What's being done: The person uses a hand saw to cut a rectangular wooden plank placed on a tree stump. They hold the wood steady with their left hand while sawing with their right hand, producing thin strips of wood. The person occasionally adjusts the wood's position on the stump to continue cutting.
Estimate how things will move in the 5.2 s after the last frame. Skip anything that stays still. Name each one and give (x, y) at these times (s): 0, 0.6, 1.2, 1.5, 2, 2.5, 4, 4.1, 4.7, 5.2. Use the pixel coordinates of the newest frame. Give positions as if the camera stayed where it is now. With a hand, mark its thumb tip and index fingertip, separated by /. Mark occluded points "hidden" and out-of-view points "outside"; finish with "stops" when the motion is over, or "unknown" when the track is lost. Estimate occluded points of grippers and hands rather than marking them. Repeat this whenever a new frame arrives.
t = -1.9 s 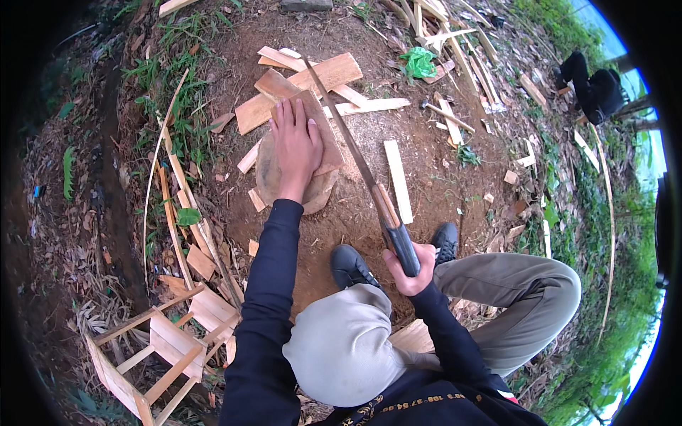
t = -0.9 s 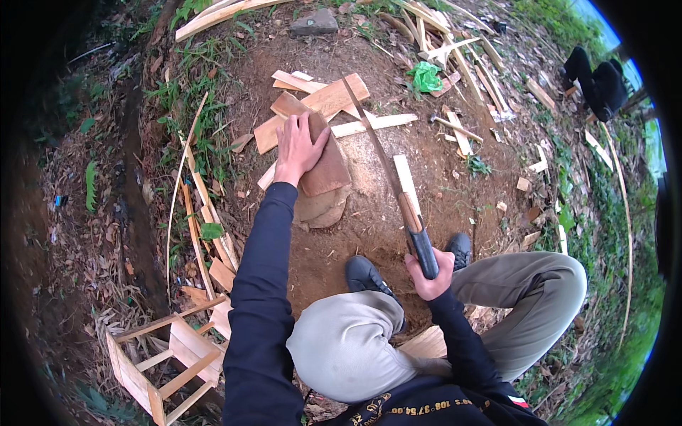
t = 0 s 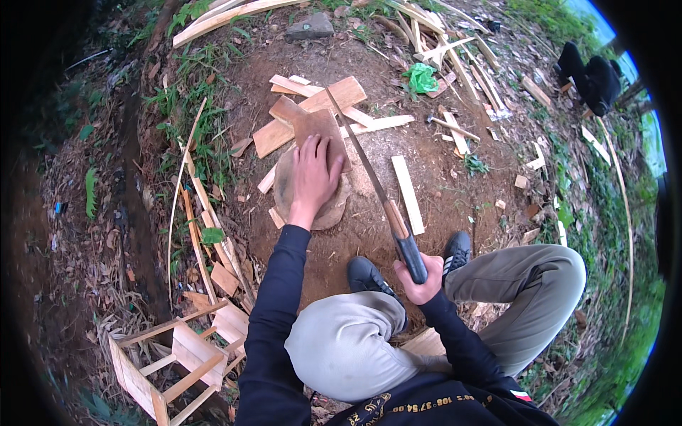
left hand: (342, 158)/(323, 137) (339, 147)/(321, 139) (333, 131)/(318, 111) (320, 126)/(299, 111) (314, 125)/(298, 113) stops
right hand: (398, 264)/(405, 268) (395, 261)/(402, 266) (399, 258)/(405, 262) (399, 262)/(405, 265) (393, 257)/(398, 259) (397, 257)/(401, 258) (399, 268)/(401, 265) (407, 279)/(409, 277) (402, 265)/(404, 267) (403, 272)/(409, 280)

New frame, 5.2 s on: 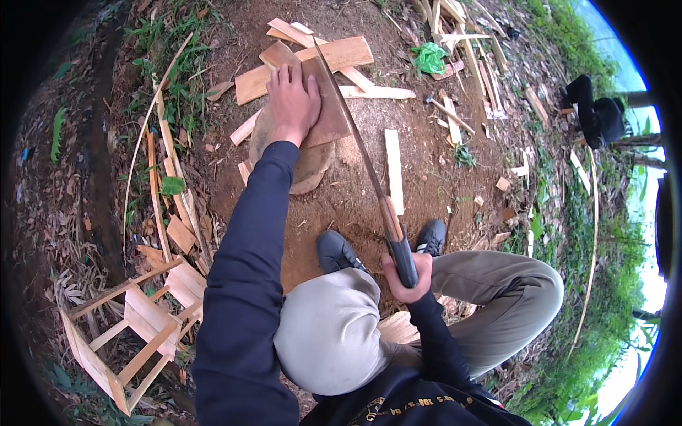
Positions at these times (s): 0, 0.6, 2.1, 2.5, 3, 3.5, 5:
hand saw with black and wooden handle: (374, 179) (367, 178) (369, 159) (368, 158) (366, 166) (361, 154) (371, 175)
right hand: (386, 259)/(390, 268) (381, 272)/(391, 278) (385, 252)/(389, 256) (386, 249)/(390, 254) (380, 260)/(383, 261) (376, 245)/(380, 247) (387, 268)/(394, 275)

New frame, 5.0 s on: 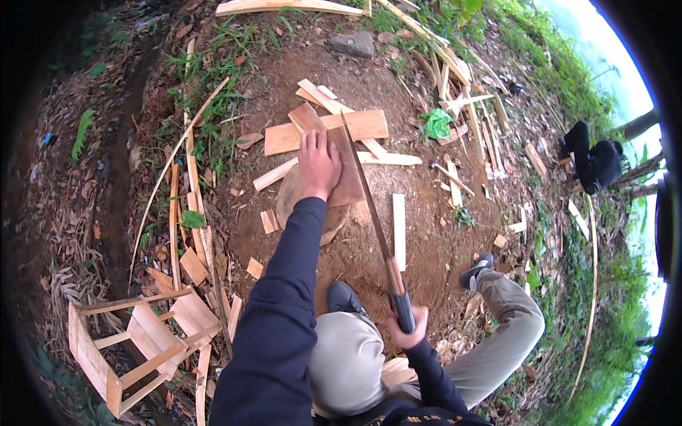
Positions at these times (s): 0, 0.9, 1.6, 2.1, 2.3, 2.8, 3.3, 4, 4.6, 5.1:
hand saw with black and wooden handle: (380, 234) (374, 214) (375, 220) (382, 230) (374, 217) (386, 237) (381, 216) (375, 224) (371, 216) (384, 217)
right hand: (389, 315)/(395, 321) (386, 297)/(390, 303) (384, 300)/(390, 305) (388, 311)/(393, 315) (384, 296)/(392, 302) (399, 318)/(403, 320) (390, 296)/(392, 296) (384, 305)/(385, 304) (371, 312)/(378, 310) (386, 299)/(401, 309)

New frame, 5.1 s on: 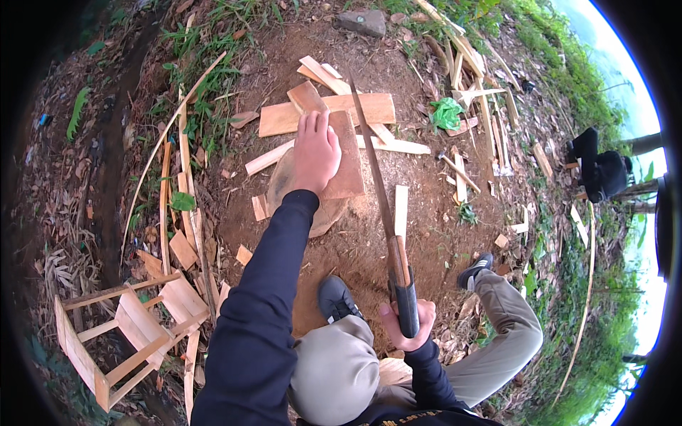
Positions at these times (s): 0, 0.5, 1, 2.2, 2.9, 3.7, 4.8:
hand saw with black and wooden handle: (386, 216) (380, 214) (376, 221) (384, 215) (378, 214) (379, 218) (371, 206)
right hand: (382, 308)/(397, 320) (379, 300)/(386, 308) (370, 301)/(377, 307) (383, 291)/(387, 299) (379, 290)/(386, 301) (374, 296)/(380, 305) (372, 288)/(380, 298)

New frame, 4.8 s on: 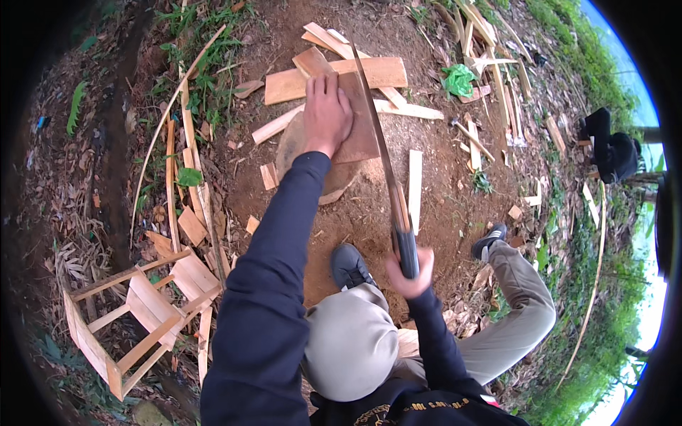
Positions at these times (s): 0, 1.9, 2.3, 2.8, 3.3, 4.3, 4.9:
hand saw with black and wooden handle: (388, 170) (379, 180) (376, 173) (382, 193) (390, 174) (394, 178) (397, 194)
right hand: (390, 256)/(397, 267) (384, 269)/(388, 268) (378, 267)/(386, 269) (384, 278)/(387, 275) (387, 265)/(391, 267) (394, 274)/(398, 277) (392, 286)/(397, 291)

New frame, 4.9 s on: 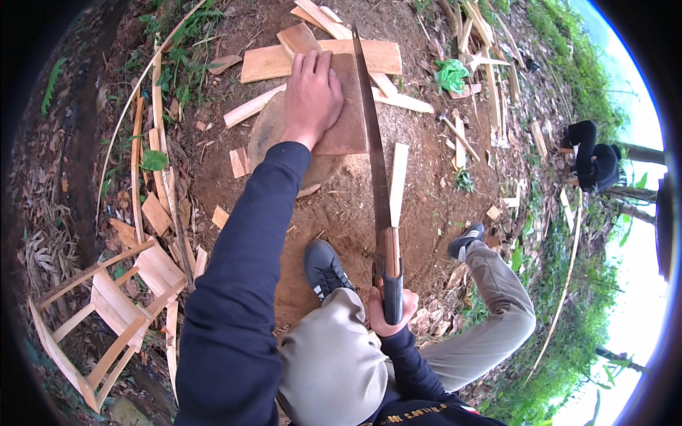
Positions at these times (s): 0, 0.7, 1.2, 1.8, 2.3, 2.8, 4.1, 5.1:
hand saw with black and wooden handle: (380, 192) (386, 203) (383, 173) (380, 172) (380, 172) (373, 160) (386, 194) (382, 166)
brown rectangular wooden plank: (338, 106) (338, 106) (328, 103) (321, 105) (324, 104) (320, 104) (321, 100) (328, 109)
left hand: (333, 70)/(329, 52) (333, 70)/(327, 52) (319, 78)/(303, 59) (331, 104)/(315, 77) (332, 106)/(316, 78) (328, 107)/(313, 78) (325, 104)/(313, 77) (333, 111)/(325, 80)
right hand: (371, 292)/(377, 298) (381, 303)/(385, 308) (393, 276)/(394, 278) (394, 262)/(397, 266) (389, 265)/(391, 266) (384, 257)/(392, 262) (396, 283)/(403, 285) (383, 264)/(386, 268)

